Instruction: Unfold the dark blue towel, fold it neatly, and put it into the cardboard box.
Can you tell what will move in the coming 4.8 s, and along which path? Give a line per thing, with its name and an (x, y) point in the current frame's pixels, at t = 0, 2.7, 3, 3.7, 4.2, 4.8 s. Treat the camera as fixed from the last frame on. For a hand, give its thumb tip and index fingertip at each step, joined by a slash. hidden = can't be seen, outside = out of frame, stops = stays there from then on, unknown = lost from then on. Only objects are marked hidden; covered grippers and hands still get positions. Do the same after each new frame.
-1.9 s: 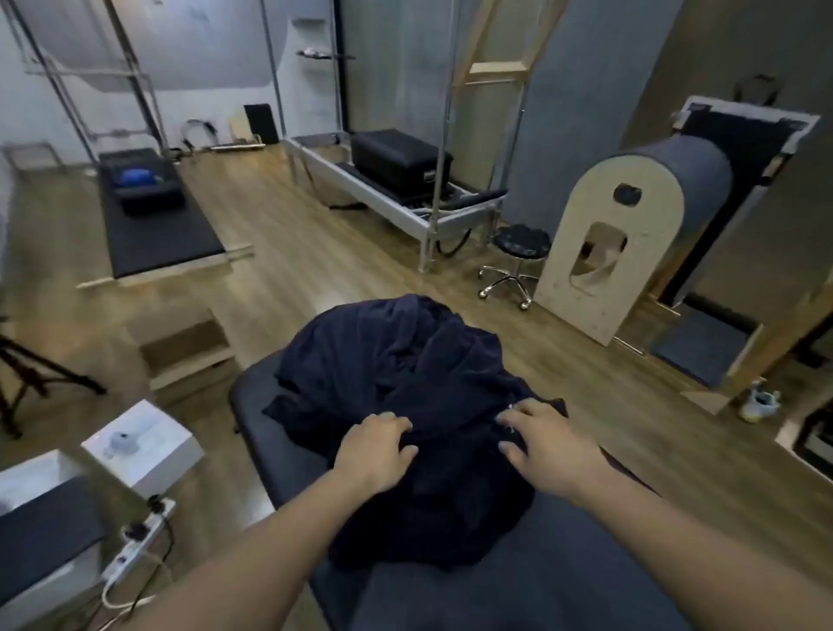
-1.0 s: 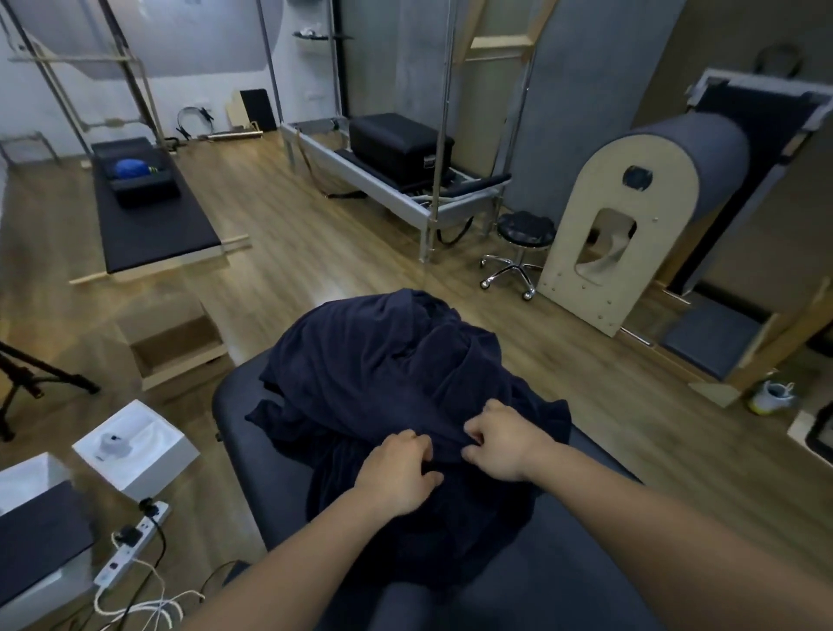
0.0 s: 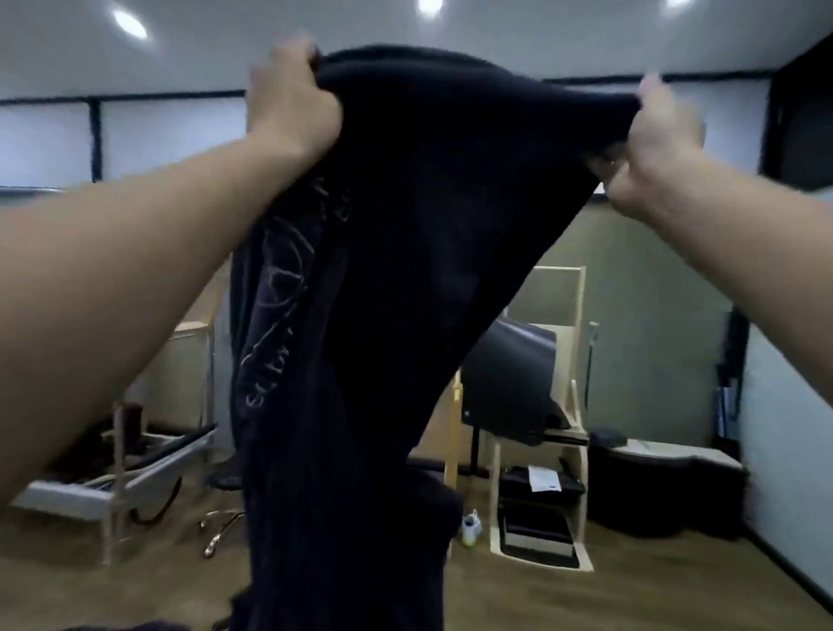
dark blue towel: (371, 325) (520, 463) outside outside outside outside
right hand: (636, 83)/(616, 97) outside (814, 438)/(815, 407) (665, 536)/(682, 489) outside (617, 541)/(600, 529)

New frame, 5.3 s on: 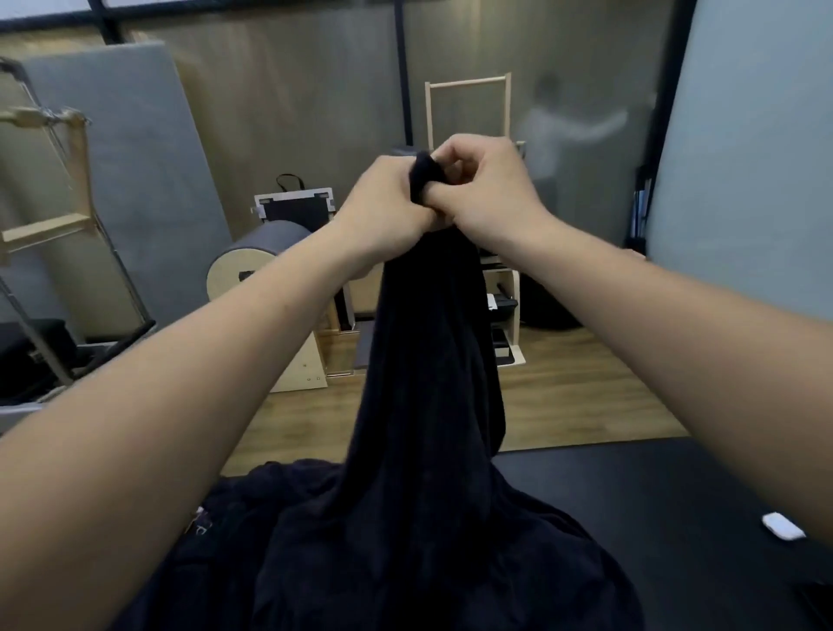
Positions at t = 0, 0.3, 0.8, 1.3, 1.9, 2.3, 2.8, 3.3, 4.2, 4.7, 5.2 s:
dark blue towel: (429, 481) (425, 461) (377, 423) (399, 507) (455, 559) (426, 566) (422, 572) (423, 575) (402, 607) (383, 598) (364, 283)
left hand: (447, 219)/(455, 202) (392, 146)/(400, 157) (60, 92)/(68, 113) (143, 359)/(130, 376) (282, 499)/(284, 528) outside outside/(421, 623) outside (287, 570)/(298, 576) (251, 478)/(260, 472) (81, 89)/(137, 108)
right hand: (414, 191)/(422, 181) (422, 303)/(416, 295) (519, 339)/(523, 349) (701, 409)/(691, 409) (627, 450)/(643, 458) outside outside outside (444, 574)/(453, 560) (394, 601)/(386, 609) (545, 55)/(534, 52)

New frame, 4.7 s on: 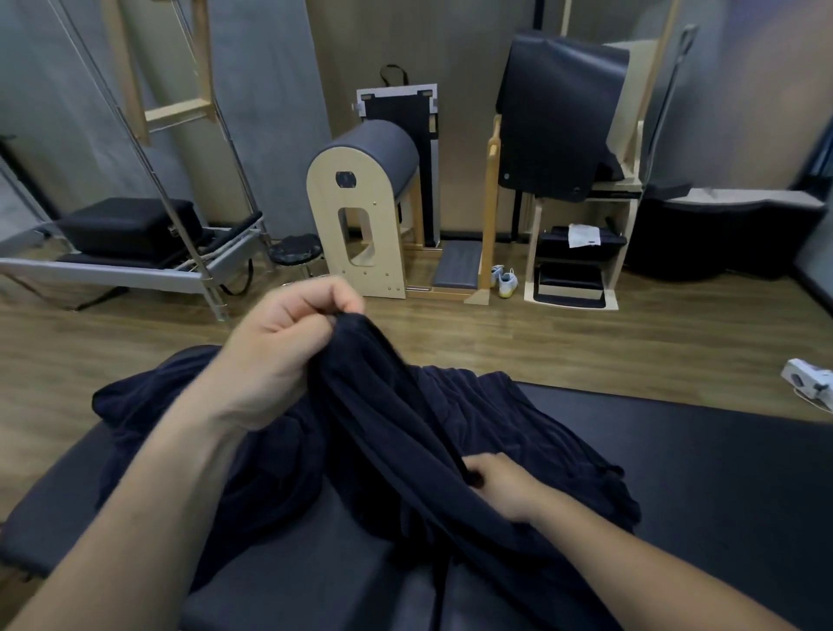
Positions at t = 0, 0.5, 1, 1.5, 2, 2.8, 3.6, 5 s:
dark blue towel: (449, 481) (479, 166) outside outside outside (572, 430) (588, 387) (520, 352)
left hand: (349, 341)/(357, 336) outside outside unknown
right hand: (453, 489)/(444, 492) outside unknown

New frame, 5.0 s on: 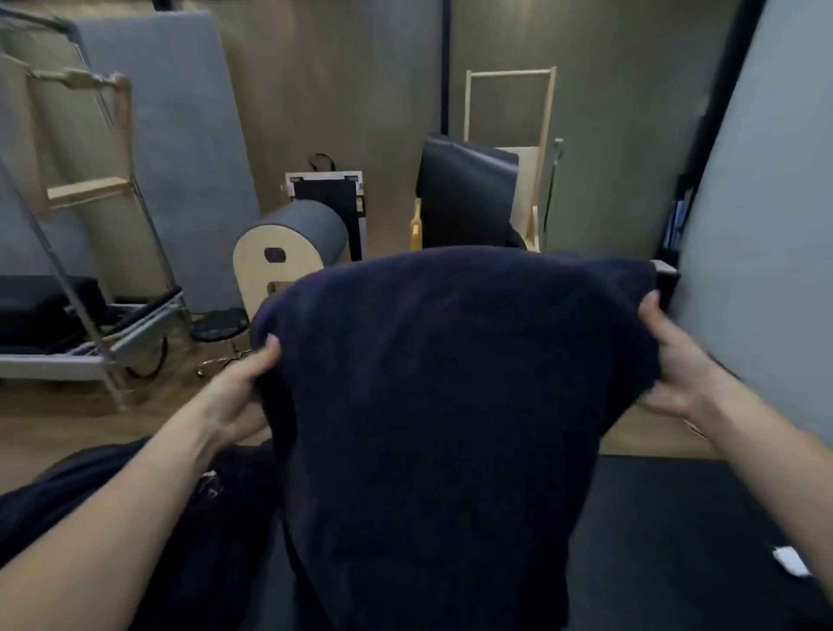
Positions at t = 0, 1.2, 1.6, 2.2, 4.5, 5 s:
dark blue towel: (442, 436) (418, 439) (438, 356) (448, 248) (510, 310) (438, 272)
left hand: (290, 362)/(324, 355) (309, 296)/(320, 291) (274, 250)/(285, 222) (313, 97)/(354, 64) (338, 26)/(356, 36) outside
right hand: (630, 294)/(577, 319) (611, 263)/(578, 277) (607, 166)/(575, 179) (576, 86)/(567, 93) (657, 56)/outside (611, 118)/(605, 143)

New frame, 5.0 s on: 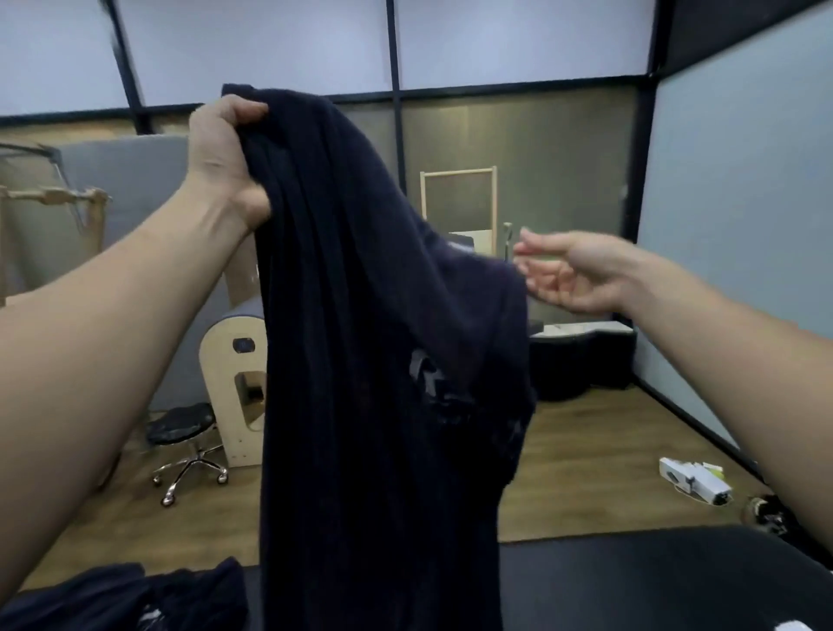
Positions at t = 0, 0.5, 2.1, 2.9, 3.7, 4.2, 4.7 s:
dark blue towel: (384, 377) (350, 350) (412, 428) (406, 374) (430, 340) (399, 214) (381, 198)
left hand: (276, 116)/(288, 107) (278, 44)/(299, 55) (229, 232)/(239, 242) (192, 174)/(212, 172) (151, 132)/(184, 105) outside outside
right hand: (517, 239)/(517, 256) (420, 294)/(396, 320) (555, 195)/(541, 195) (571, 132)/(569, 123) (596, 64)/(611, 55) outside outside

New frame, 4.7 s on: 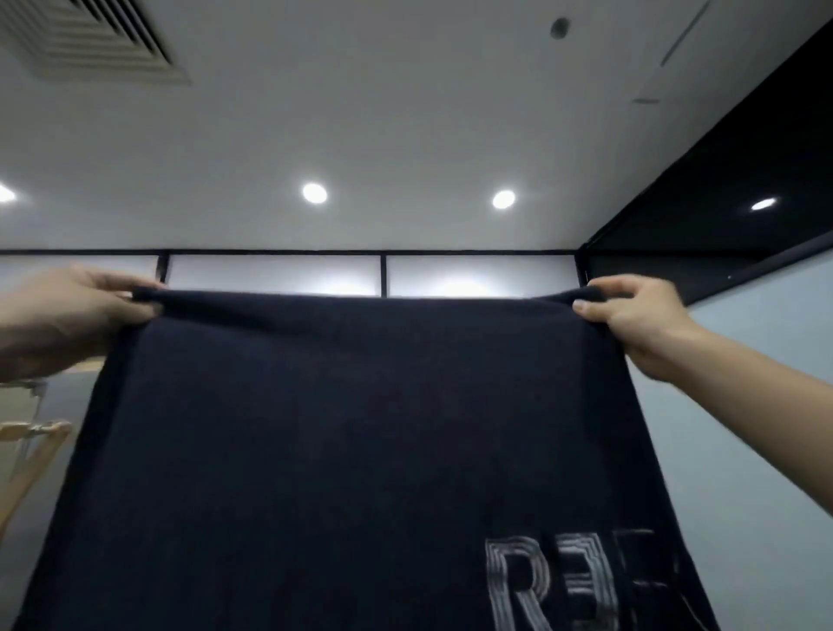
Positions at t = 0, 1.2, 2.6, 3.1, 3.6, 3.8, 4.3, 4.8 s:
dark blue towel: (371, 475) outside hidden hidden hidden hidden hidden hidden
left hand: (159, 316)/(174, 298) outside unknown
right hand: (571, 307)/(581, 286) outside unknown

